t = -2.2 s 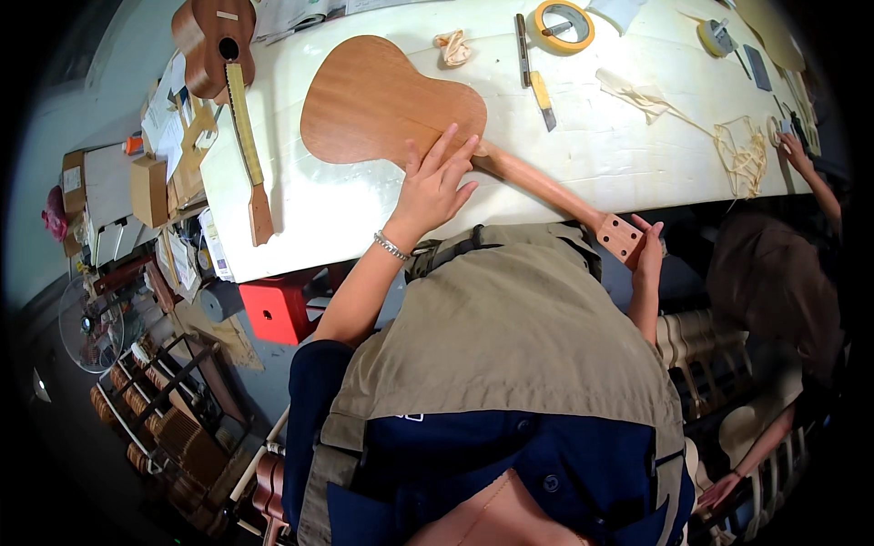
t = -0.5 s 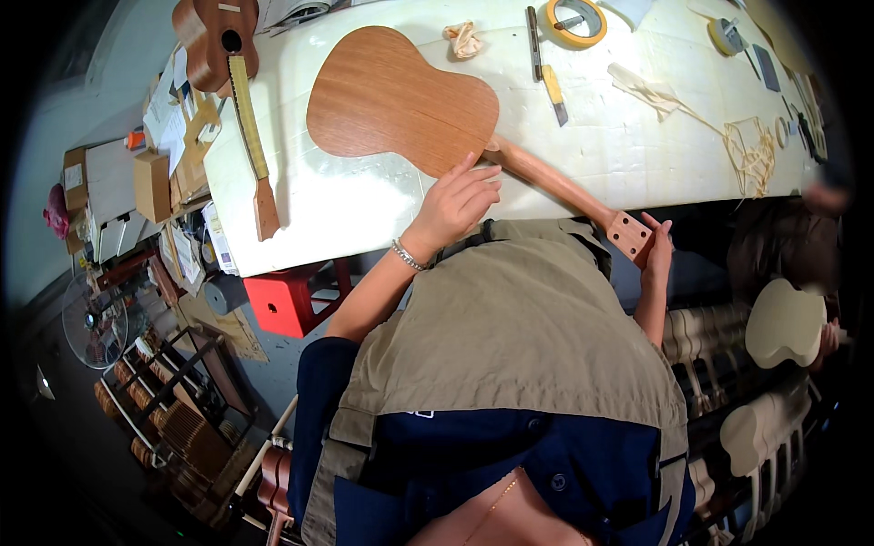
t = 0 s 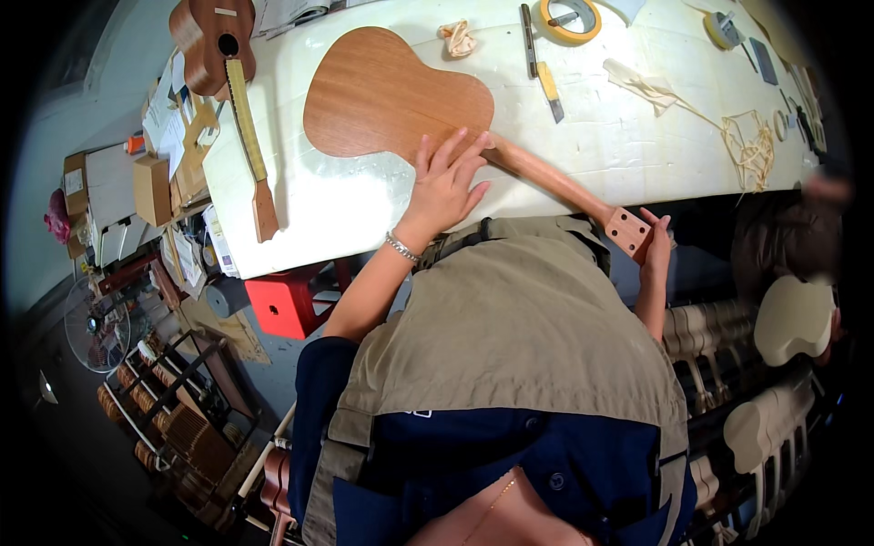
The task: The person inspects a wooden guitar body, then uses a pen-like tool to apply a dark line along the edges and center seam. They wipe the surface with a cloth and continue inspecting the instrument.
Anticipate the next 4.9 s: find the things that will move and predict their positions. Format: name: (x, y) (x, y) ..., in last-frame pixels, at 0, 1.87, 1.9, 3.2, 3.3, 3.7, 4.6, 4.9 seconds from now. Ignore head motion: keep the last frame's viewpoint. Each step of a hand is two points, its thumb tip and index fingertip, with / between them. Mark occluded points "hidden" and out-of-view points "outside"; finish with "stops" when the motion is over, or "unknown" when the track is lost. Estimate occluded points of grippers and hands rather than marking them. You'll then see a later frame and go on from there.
light brown wooden ukulele: (412, 106) (429, 112) (433, 117) (422, 150) (423, 149) (435, 148) (429, 141) (425, 147)
left hand: (482, 180)/(474, 162) (188, 141)/(185, 124) (193, 149)/(190, 131) (244, 238)/(277, 211) (243, 237)/(276, 212) (253, 241)/(283, 220) stops
right hand: (666, 215)/(640, 210) (634, 131)/(577, 112) (640, 134)/(582, 113) (502, 174)/(493, 123) (503, 171)/(495, 123) (504, 169)/(497, 123) (436, 289)/(401, 170) (471, 193)/(463, 122)

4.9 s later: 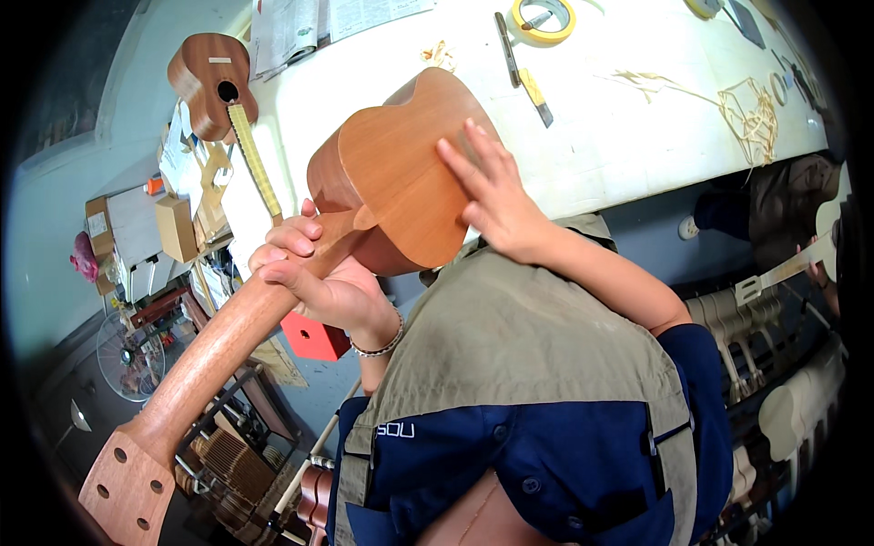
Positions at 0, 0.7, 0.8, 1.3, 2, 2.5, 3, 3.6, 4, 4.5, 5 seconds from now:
small white cloth: (639, 81) (639, 81) (639, 81) (639, 81) (639, 81) (639, 81) (639, 81) (639, 81) (639, 81) (642, 78) (585, 54)
left hand: (254, 278)/(284, 257) (252, 271)/(282, 250) (253, 269)/(281, 247) (254, 273)/(280, 252) (256, 277)/(284, 255) (233, 294)/(262, 265) (243, 286)/(275, 262) (246, 272)/(279, 254) (247, 281)/(277, 259) (254, 262)/(282, 247) (259, 264)/(289, 250)
right hand: (457, 212)/(445, 145) (426, 305)/(387, 191) (425, 309)/(384, 194) (469, 202)/(458, 136) (487, 178)/(489, 165) (615, 121)/(569, 106) (625, 133)/(567, 125) (612, 137)/(558, 136) (609, 137)/(559, 135) (637, 80)/(634, 67) (597, 49)/(599, 48)

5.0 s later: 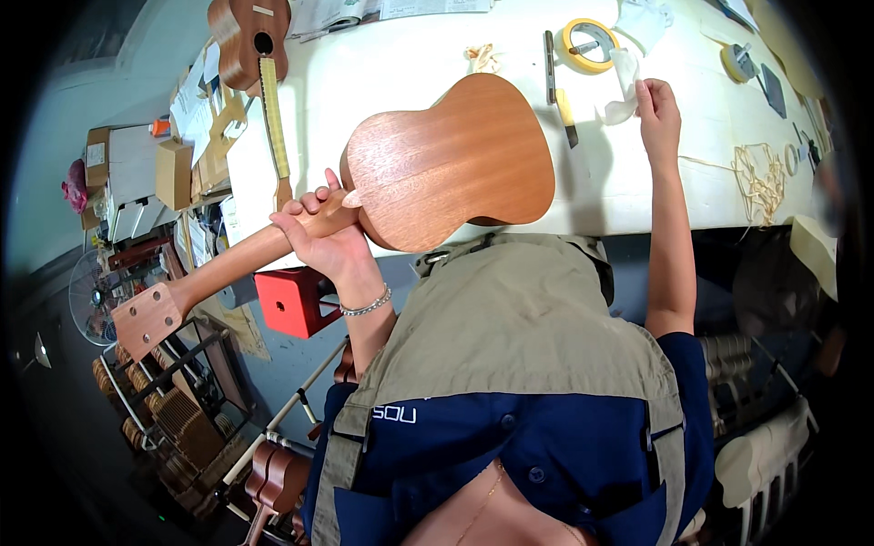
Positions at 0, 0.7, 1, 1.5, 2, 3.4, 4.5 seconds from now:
light brown wooden ukulele: (434, 169) (449, 176) (452, 174) (454, 169) (461, 169) (430, 170) (420, 169)
small white cloth: (624, 89) (533, 164) (531, 160) (472, 177) (546, 148) (637, 121) (603, 103)
left hand: (264, 221)/(298, 214) (279, 226)/(318, 214) (286, 227)/(321, 212) (297, 225)/(333, 211) (288, 223)/(321, 210) (259, 239)/(293, 224) (250, 249)/(286, 226)
right hand: (634, 87)/(636, 86) (528, 174)/(531, 162) (525, 161)/(527, 159) (463, 189)/(472, 178) (544, 140)/(539, 139) (654, 112)/(652, 114) (498, 190)/(493, 160)

